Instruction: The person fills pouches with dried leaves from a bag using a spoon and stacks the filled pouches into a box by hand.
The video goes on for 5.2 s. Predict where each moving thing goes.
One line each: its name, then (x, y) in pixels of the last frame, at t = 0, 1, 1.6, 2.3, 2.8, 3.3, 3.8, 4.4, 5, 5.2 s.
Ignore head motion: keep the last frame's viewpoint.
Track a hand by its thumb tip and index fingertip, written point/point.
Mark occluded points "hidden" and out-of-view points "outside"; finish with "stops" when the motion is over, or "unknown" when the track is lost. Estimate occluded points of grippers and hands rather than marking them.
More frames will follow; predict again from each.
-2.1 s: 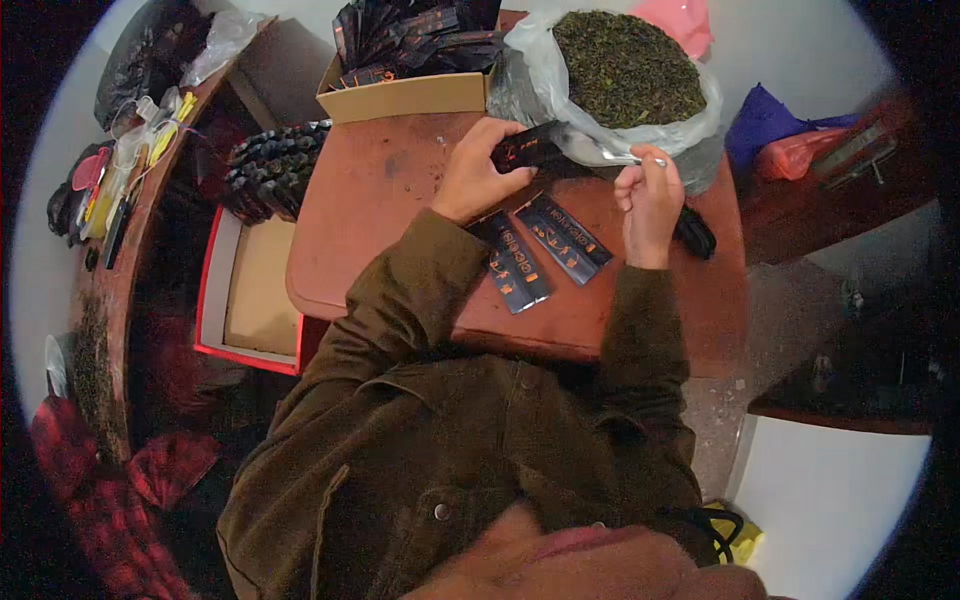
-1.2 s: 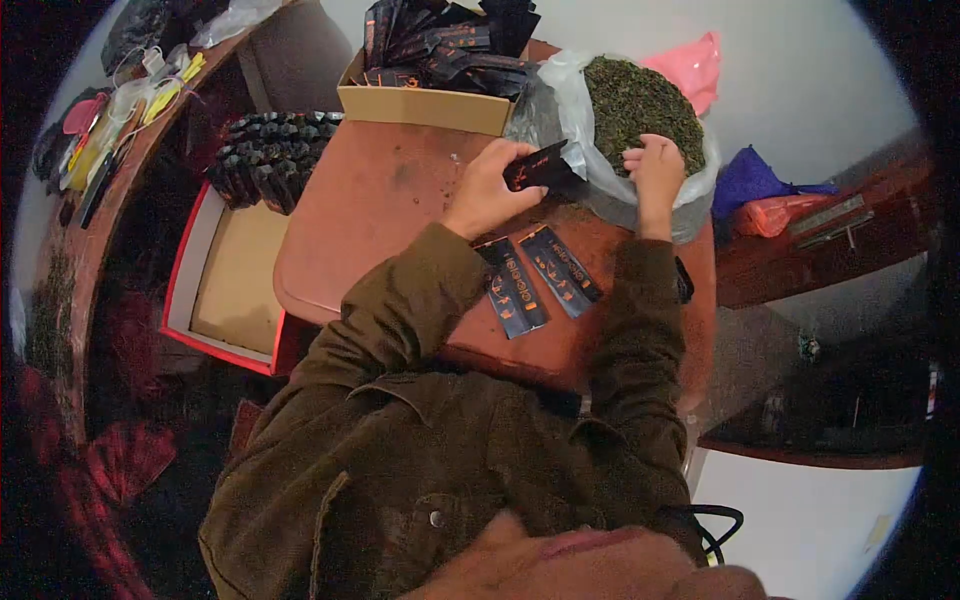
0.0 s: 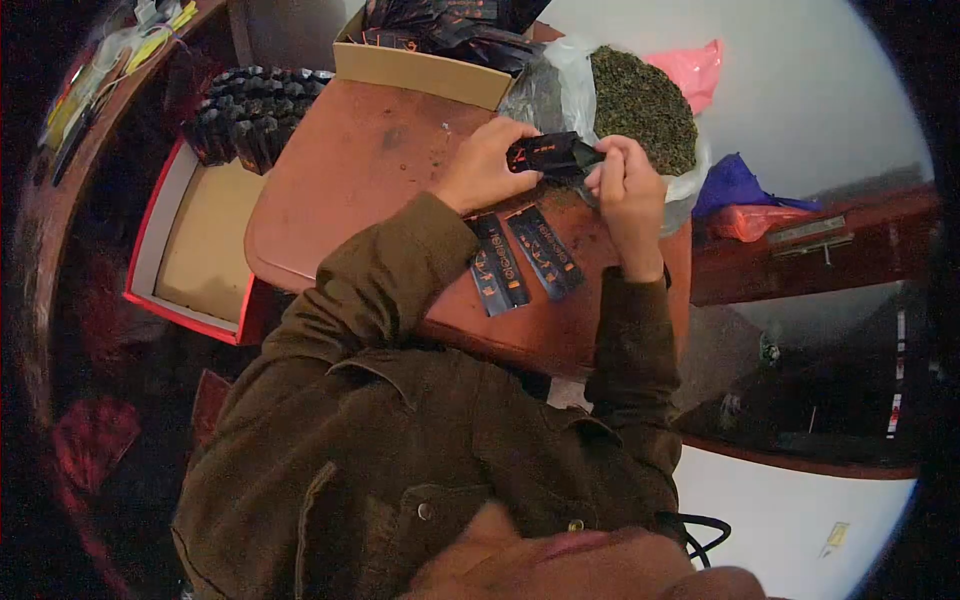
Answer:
metal spoon: (591, 154) (622, 143) (643, 158) (591, 155) (636, 170) (617, 140) (612, 140) (644, 154) (597, 156) (641, 152)
right hand: (613, 149)/(601, 145) (652, 140)/(639, 136) (681, 157)/(669, 152) (608, 160)/(602, 152) (667, 159)/(658, 161) (649, 143)/(638, 138) (639, 136)/(626, 133) (681, 155)/(669, 151) (623, 155)/(613, 150) (681, 158)/(668, 152)

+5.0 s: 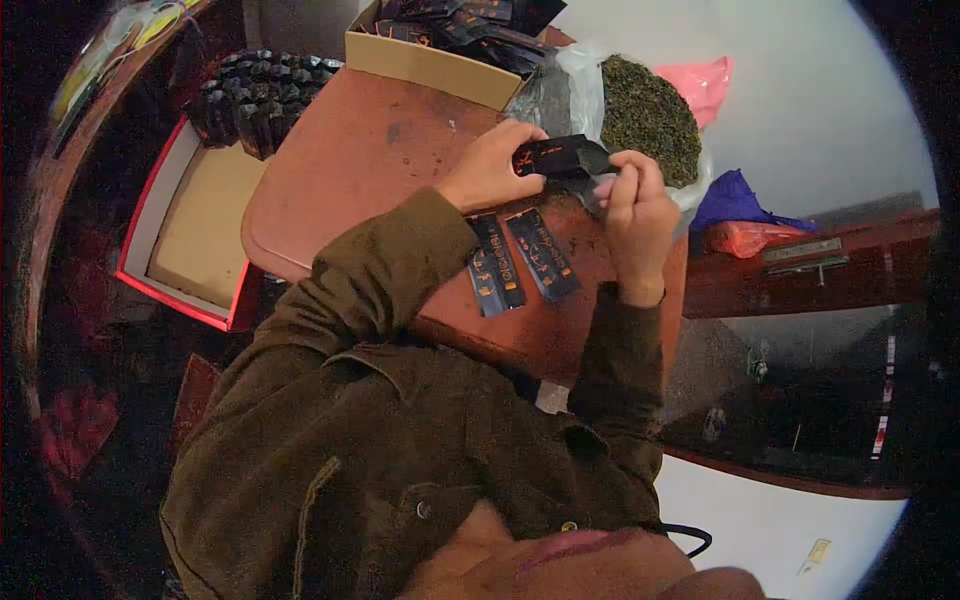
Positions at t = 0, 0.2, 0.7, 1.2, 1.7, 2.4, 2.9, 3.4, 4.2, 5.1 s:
metal spoon: (603, 163) (647, 163) (620, 158) (648, 163) (584, 162) (672, 227) (652, 221) (645, 221) stops
black pouch with orange print: (552, 157) (551, 155) (551, 159) (549, 152) (549, 151) (296, 99) (214, 128) (233, 124) (237, 126) hidden
left hand: (538, 180)/(540, 138) (538, 178)/(541, 137) (539, 180)/(543, 139) (542, 174)/(538, 136) (545, 177)/(540, 138) (306, 128)/(280, 90) (224, 137)/(202, 132) (240, 132)/(209, 117) (242, 134)/(212, 127) (468, 273)/(531, 264)
right hand: (629, 165)/(619, 159) (686, 172)/(673, 165) (644, 151)/(632, 150) (689, 169)/(676, 164) (606, 168)/(597, 156) (703, 254)/(695, 241) (685, 242)/(679, 232) (678, 237)/(673, 229) (676, 241)/(669, 230) (683, 248)/(674, 235)

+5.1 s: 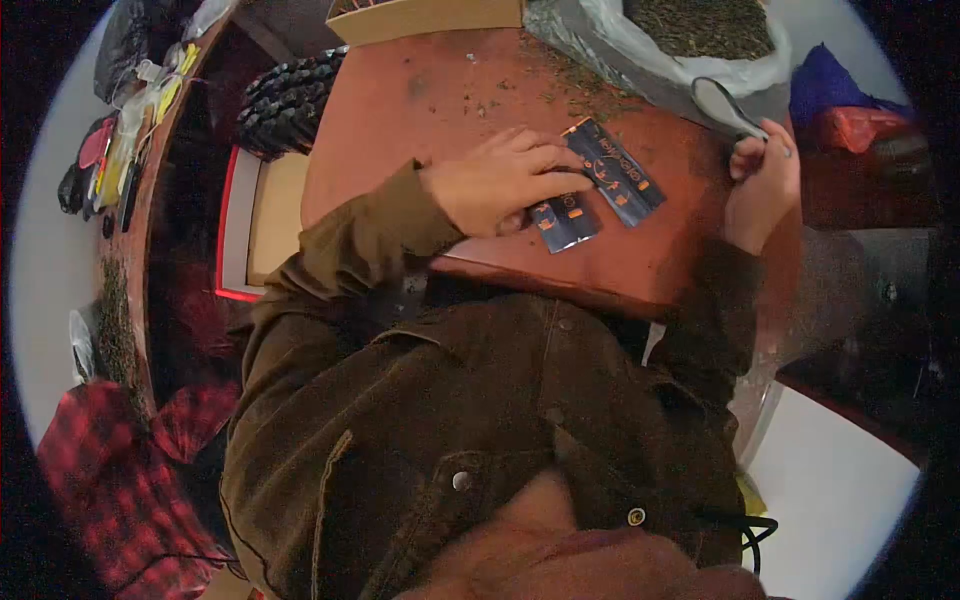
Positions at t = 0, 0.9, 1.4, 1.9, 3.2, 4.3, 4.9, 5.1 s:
metal spoon: (729, 114) (712, 115) (689, 122) (744, 80) outside (688, 41) (706, 34) (713, 37)
black pouch with orange print: (555, 207) (612, 88) (605, 111) (606, 78) (606, 70) (597, 58) stops
left hand: (518, 209)/(585, 184) (612, 112)/(631, 57) (617, 130)/(628, 76) (598, 101)/(595, 52) (587, 88)/(572, 38) (583, 79)/(562, 28) stops
right hand: (779, 135)/(763, 119) (765, 146)/(745, 129) (739, 130)/(715, 120) (810, 104)/(785, 89) outside (705, 12)/(701, 20) (737, 24)/(724, 22) (743, 25)/(728, 24)

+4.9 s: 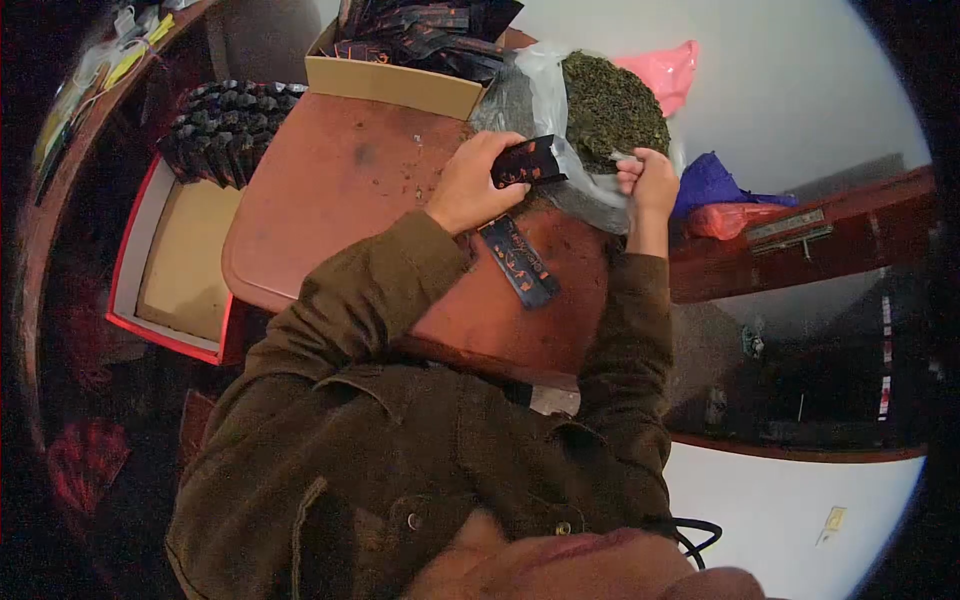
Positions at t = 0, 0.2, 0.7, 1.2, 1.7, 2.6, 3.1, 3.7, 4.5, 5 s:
metal spoon: (619, 157) (625, 162) (594, 165) (579, 167) (562, 171) (572, 188) (592, 185) (594, 161) (618, 166) (572, 171)
black pouch with orange print: (528, 162) (528, 163) (528, 167) (535, 169) (529, 174) (534, 185) (532, 184) (531, 173) stops
left hand: (521, 186)/(519, 140) (521, 184)/(517, 142) (518, 188)/(518, 144) (522, 192)/(522, 148) (525, 200)/(526, 152) (534, 210)/(535, 166) (526, 204)/(533, 161) (525, 192)/(524, 150) stops
right hand: (648, 153)/(637, 149) (653, 155)/(641, 153) (634, 157)/(620, 156) (587, 160)/(584, 159) (576, 170)/(566, 164) (591, 190)/(576, 182) (622, 186)/(608, 177) (623, 147)/(610, 148) (661, 166)/(645, 164) (576, 181)/(576, 168)

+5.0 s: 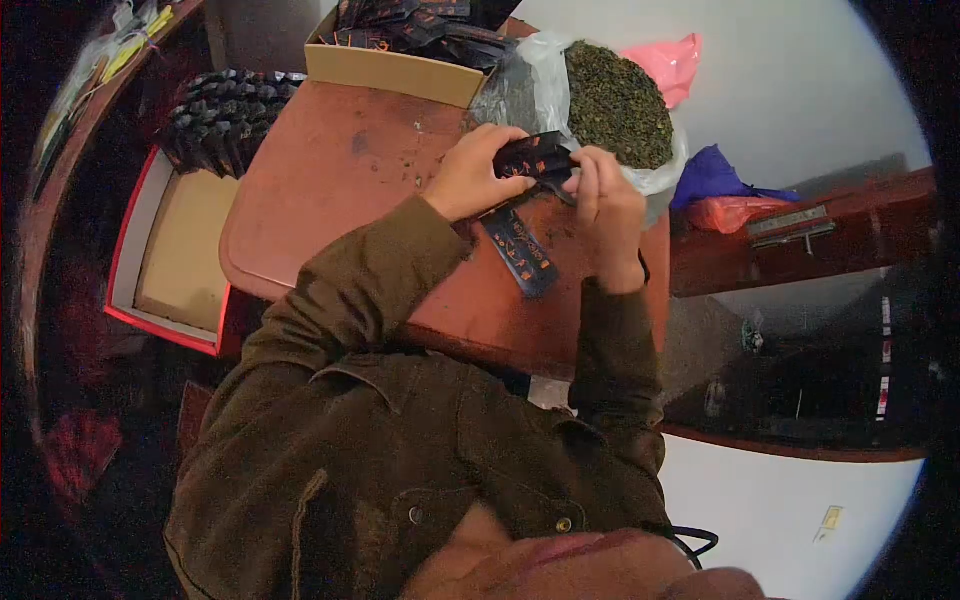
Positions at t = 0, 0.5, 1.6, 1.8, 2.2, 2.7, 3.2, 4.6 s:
metal spoon: (574, 159) (640, 158) (623, 157) (600, 158) (587, 157) (626, 146) (598, 156) (617, 216)
black pouch with orange print: (533, 157) (532, 158) (531, 154) (531, 156) (531, 154) (531, 155) (530, 153) (461, 148)
left hand: (528, 181)/(521, 137) (528, 182)/(521, 137) (527, 179)/(519, 136) (527, 179)/(518, 135) (525, 180)/(519, 135) (525, 180)/(520, 137) (524, 179)/(517, 134) (465, 170)/(458, 115)
right hand: (579, 169)/(579, 156) (675, 155)/(665, 155) (665, 160)/(651, 154) (647, 152)/(630, 150) (607, 154)/(598, 149) (653, 142)/(647, 139) (641, 145)/(627, 140) (656, 209)/(648, 203)

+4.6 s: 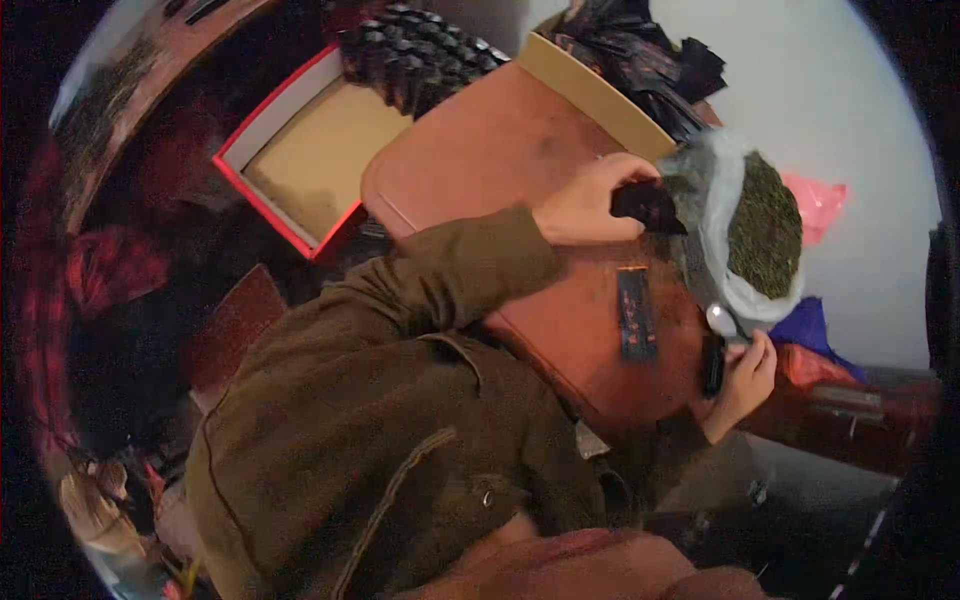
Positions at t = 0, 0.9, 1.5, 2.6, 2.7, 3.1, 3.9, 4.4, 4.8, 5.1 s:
metal spoon: (729, 327) (703, 321) (704, 321) (706, 322) (710, 326) (710, 328) (729, 334) (712, 324) (714, 326) (733, 333)
black pouch with orange print: (645, 206) (358, 68) (361, 68) hidden hidden hidden hidden hidden hidden hidden
black pouch with orange print: (636, 313) (636, 313) (636, 313) (636, 313) (636, 313) (637, 324) (669, 275) (666, 280) (665, 276) (668, 272)
left hand: (640, 227)/(654, 176) (371, 77)/(349, 62) (374, 81)/(350, 59) (612, 523)/(647, 530) (649, 451)/(675, 454) (626, 326)/(666, 317) (661, 294)/(695, 265) (666, 303)/(695, 275) (664, 299)/(694, 273) (664, 292)/(692, 265)
right hand: (762, 337)/(757, 328) (735, 315)/(727, 316) (734, 318)/(728, 317) (737, 326)/(729, 317) (741, 329)/(731, 319) (741, 328)/(730, 321) (746, 349)/(740, 339) (727, 333)/(720, 323) (732, 340)/(725, 327) (753, 358)/(744, 343)

